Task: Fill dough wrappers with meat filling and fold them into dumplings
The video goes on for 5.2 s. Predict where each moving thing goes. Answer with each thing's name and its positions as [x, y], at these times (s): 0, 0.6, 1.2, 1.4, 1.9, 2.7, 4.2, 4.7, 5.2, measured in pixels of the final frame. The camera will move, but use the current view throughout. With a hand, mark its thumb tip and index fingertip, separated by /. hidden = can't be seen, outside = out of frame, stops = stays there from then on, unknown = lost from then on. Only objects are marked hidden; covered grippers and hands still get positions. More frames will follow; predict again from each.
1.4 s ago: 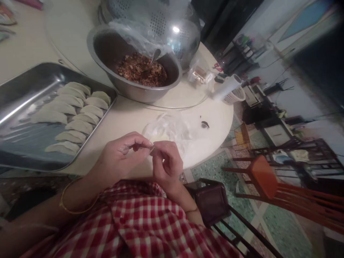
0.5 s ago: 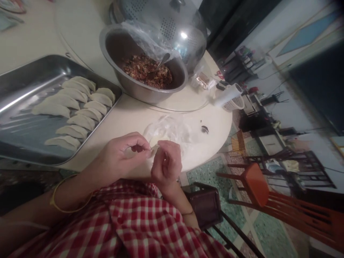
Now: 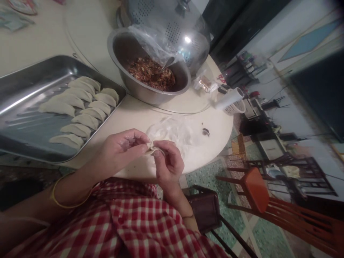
dumpling: [154, 148] [151, 150] [153, 147] [152, 147] [151, 151] [151, 149] [153, 151] [158, 145] [164, 144]
left hand: [147, 146]/[147, 146] [145, 146]/[143, 150] [144, 144]/[147, 144] [142, 146]/[140, 148] [145, 151]/[144, 155] [143, 149]/[145, 152] [142, 147]/[142, 146] [156, 143]/[158, 131] [163, 144]/[158, 141]
right hand: [157, 153]/[157, 145] [153, 154]/[151, 146] [157, 153]/[155, 146] [158, 152]/[157, 145] [153, 155]/[150, 148] [152, 153]/[151, 147] [160, 148]/[159, 138] [177, 145]/[168, 133] [172, 148]/[173, 142]

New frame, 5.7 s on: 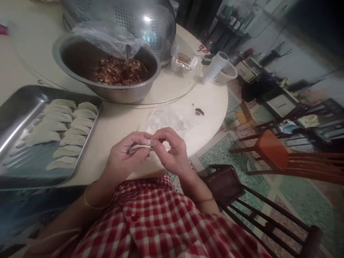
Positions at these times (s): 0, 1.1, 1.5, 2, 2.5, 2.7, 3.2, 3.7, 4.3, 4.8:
dumpling: [142, 146] [144, 145] [145, 146] [146, 145] [151, 143] [150, 143] [154, 147] [162, 154] stops
left hand: [149, 149]/[147, 147] [146, 145]/[149, 142] [150, 146]/[150, 143] [150, 145]/[147, 142] [151, 141]/[151, 134] [151, 141]/[151, 134] [155, 148]/[159, 142] [159, 154]/[165, 154] [161, 153]/[164, 151] [163, 161]/[165, 162]
right hand: [153, 141]/[150, 144] [158, 143]/[156, 145] [158, 141]/[153, 143] [151, 151]/[151, 145] [157, 147]/[156, 136] [155, 146]/[151, 134] [179, 128]/[157, 120] [166, 128]/[145, 124] [169, 130]/[149, 124] [167, 132]/[148, 128]

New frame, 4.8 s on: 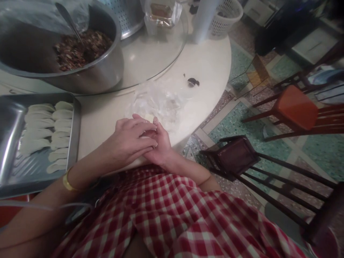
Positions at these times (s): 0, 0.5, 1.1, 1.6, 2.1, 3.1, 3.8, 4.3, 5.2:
dumpling: [149, 138] [145, 142] [144, 141] [143, 143] [144, 143] [142, 139] [135, 143] [134, 143] [135, 145]
left hand: [151, 148]/[155, 148] [140, 140]/[144, 138] [135, 140]/[136, 143] [133, 142]/[135, 145] [136, 142]/[140, 140] [131, 143]/[130, 141] [124, 142]/[126, 147] [123, 143]/[125, 145] [128, 144]/[135, 142]
right hand: [151, 115]/[131, 115] [155, 118]/[132, 113] [157, 117]/[137, 113] [157, 119]/[138, 113] [157, 120]/[139, 113] [160, 116]/[143, 107] [150, 119]/[131, 111] [148, 120]/[129, 113] [141, 123]/[122, 117]

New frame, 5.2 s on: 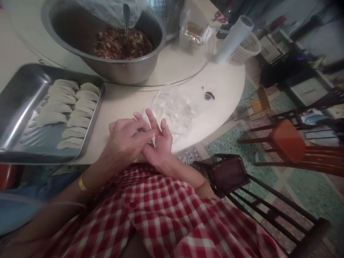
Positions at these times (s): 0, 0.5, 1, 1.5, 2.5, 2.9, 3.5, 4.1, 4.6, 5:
dumpling: [153, 140] [153, 141] [150, 137] [146, 137] hidden hidden [138, 142] [137, 141] [138, 139] [126, 142]
left hand: [150, 138]/[154, 136] [147, 137]/[153, 134] [139, 137]/[138, 140] [134, 139]/[133, 142] [135, 141]/[141, 145] [140, 145]/[145, 146] [134, 141]/[137, 139] [132, 138]/[134, 140] [128, 139]/[128, 144] [122, 141]/[128, 136]
right hand: [160, 120]/[146, 110] [160, 120]/[146, 111] [167, 119]/[153, 108] [165, 118]/[150, 108] [147, 122]/[128, 116] [145, 124]/[125, 117] [152, 121]/[134, 113] [155, 121]/[140, 113] [158, 121]/[145, 111] [147, 121]/[131, 112]

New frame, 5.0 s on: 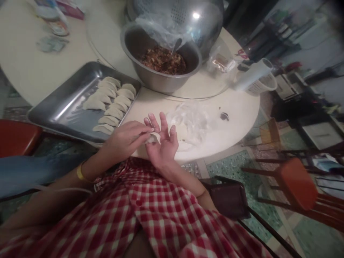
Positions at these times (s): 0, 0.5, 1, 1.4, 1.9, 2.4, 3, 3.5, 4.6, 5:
dumpling: [153, 138] [80, 116] [89, 115] [89, 117] [90, 116] [90, 116] [87, 113] stops
left hand: [150, 135]/[154, 133] [72, 115]/[81, 115] [82, 111]/[88, 111] [76, 114]/[77, 114] [80, 114]/[75, 118] [84, 113]/[88, 113] [157, 140]/[160, 141] [177, 131]/[176, 132] [180, 124]/[178, 125] [179, 125]/[178, 126]
right hand: [172, 124]/[161, 114] [169, 113]/[155, 104] [174, 112]/[162, 103] [174, 113]/[164, 104] [174, 114]/[163, 104] [193, 121]/[184, 107] [203, 140]/[203, 129] [192, 133]/[191, 127] [188, 129]/[186, 123] [187, 131]/[185, 123]

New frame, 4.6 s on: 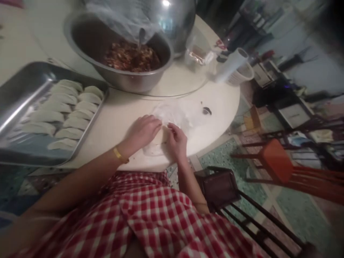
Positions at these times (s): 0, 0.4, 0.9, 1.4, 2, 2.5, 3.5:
left hand: [160, 126]/[159, 127] [160, 127]/[160, 127] [160, 127]/[159, 126] [158, 128]/[157, 128] [162, 131]/[156, 137] [160, 132]/[158, 135] [154, 129]/[153, 133]
right hand: [169, 130]/[167, 124] [169, 132]/[166, 124] [169, 132]/[167, 124] [164, 132]/[161, 131] [164, 132]/[161, 130] [164, 132]/[162, 129] [159, 133]/[153, 125]

